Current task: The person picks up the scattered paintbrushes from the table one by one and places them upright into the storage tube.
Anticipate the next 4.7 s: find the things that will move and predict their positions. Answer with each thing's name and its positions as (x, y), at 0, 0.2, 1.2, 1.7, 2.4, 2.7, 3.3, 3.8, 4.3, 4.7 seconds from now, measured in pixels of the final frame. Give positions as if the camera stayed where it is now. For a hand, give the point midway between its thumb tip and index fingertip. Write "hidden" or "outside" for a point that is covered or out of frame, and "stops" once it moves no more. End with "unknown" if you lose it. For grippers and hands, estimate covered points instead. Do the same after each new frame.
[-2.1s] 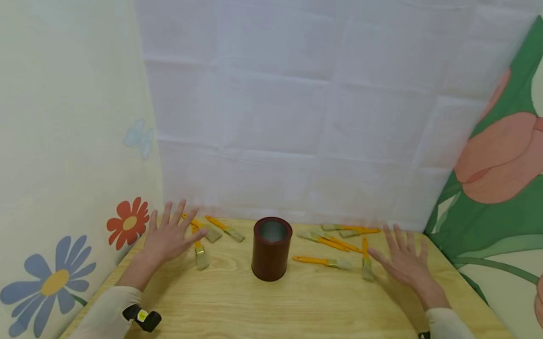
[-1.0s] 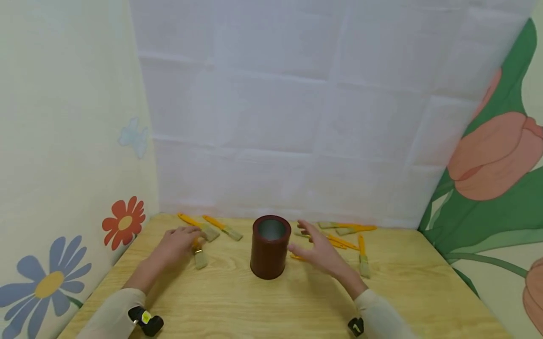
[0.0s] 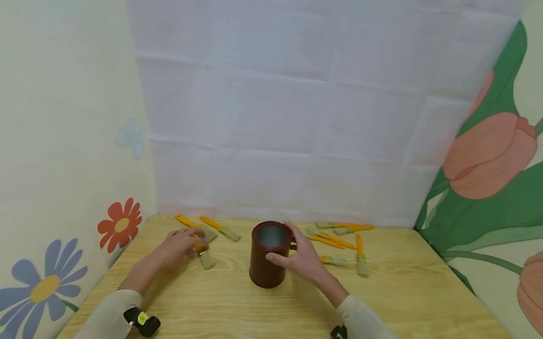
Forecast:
dark red cylindrical storage tube: (270, 254) (273, 255) (288, 259) stops
orange-handled paintbrush: (201, 250) (200, 249) (209, 235) (223, 232) (264, 222) (277, 218) (279, 224) (278, 228) (282, 243) (282, 243)
left hand: (194, 250) (195, 251) (205, 236) (224, 232) (260, 221) (270, 213) (272, 218) (270, 225) (271, 219) (254, 212)
right hand: (266, 237) (269, 237) (286, 241) stops

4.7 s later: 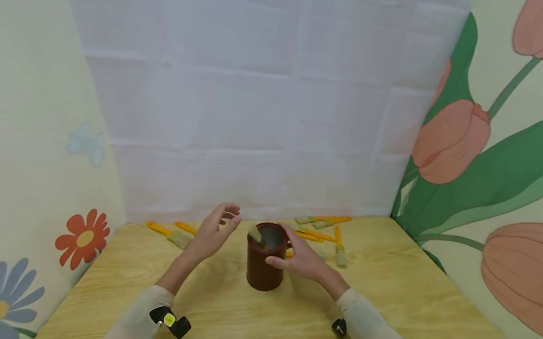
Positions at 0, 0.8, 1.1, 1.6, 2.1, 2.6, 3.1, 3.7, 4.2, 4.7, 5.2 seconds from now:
wide orange-handled paintbrush: (170, 234) (170, 234) (169, 237) (164, 239) (167, 242) (168, 237) (178, 224) (194, 216) (216, 218) (225, 215) (239, 221)
left hand: (230, 213) (178, 232) (170, 235) (169, 239) (168, 244) (171, 240) (179, 223) (195, 207) (208, 210) (209, 208) (223, 215)

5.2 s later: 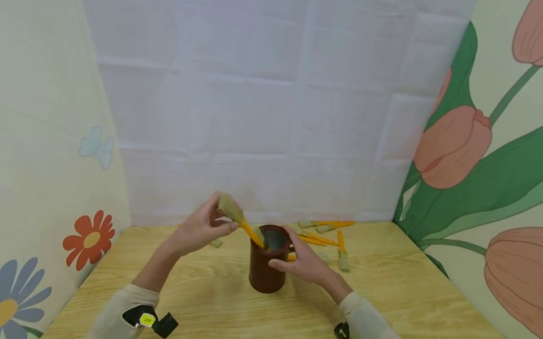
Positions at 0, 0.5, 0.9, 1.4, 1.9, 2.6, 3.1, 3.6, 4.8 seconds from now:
wide orange-handled paintbrush: (243, 222) (256, 234) (260, 238) (264, 242) stops
orange-handled paintbrush: (213, 242) (213, 242) (213, 242) (213, 242) (213, 242) (202, 237) (199, 242) (201, 245) (230, 222)
left hand: (227, 216) (242, 225) (246, 226) (239, 219) (218, 222) (197, 238) (196, 244) (197, 245) (225, 215)

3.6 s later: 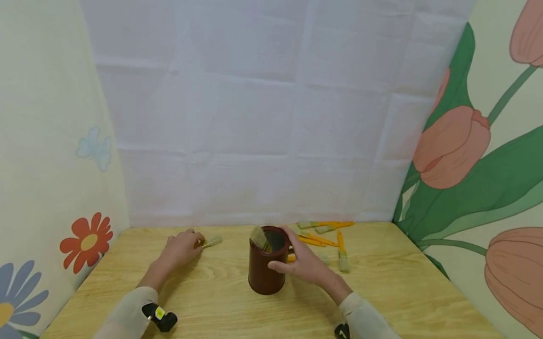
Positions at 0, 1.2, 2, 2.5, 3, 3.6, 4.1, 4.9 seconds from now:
orange-handled paintbrush: (199, 247) (229, 223) (242, 211) (251, 219) (262, 236) (258, 240) stops
left hand: (196, 246) (224, 216) (228, 207) (238, 216) (249, 232) (249, 232) (251, 241) (244, 235)
right hand: (265, 241) (264, 242) (263, 242) (263, 243) (265, 242) (264, 242) (261, 252) (265, 257)

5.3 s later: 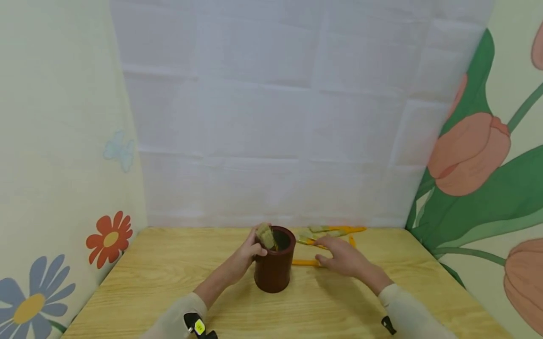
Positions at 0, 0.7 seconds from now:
orange-handled paintbrush: (351, 241) (352, 257)
right hand: (306, 252) (344, 257)

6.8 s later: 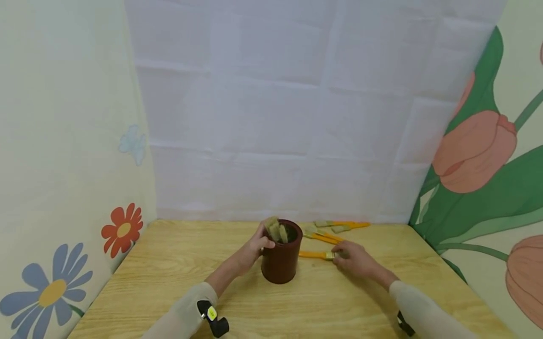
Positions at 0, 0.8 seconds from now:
orange-handled paintbrush: (326, 255) (324, 241)
right hand: (322, 256) (321, 237)

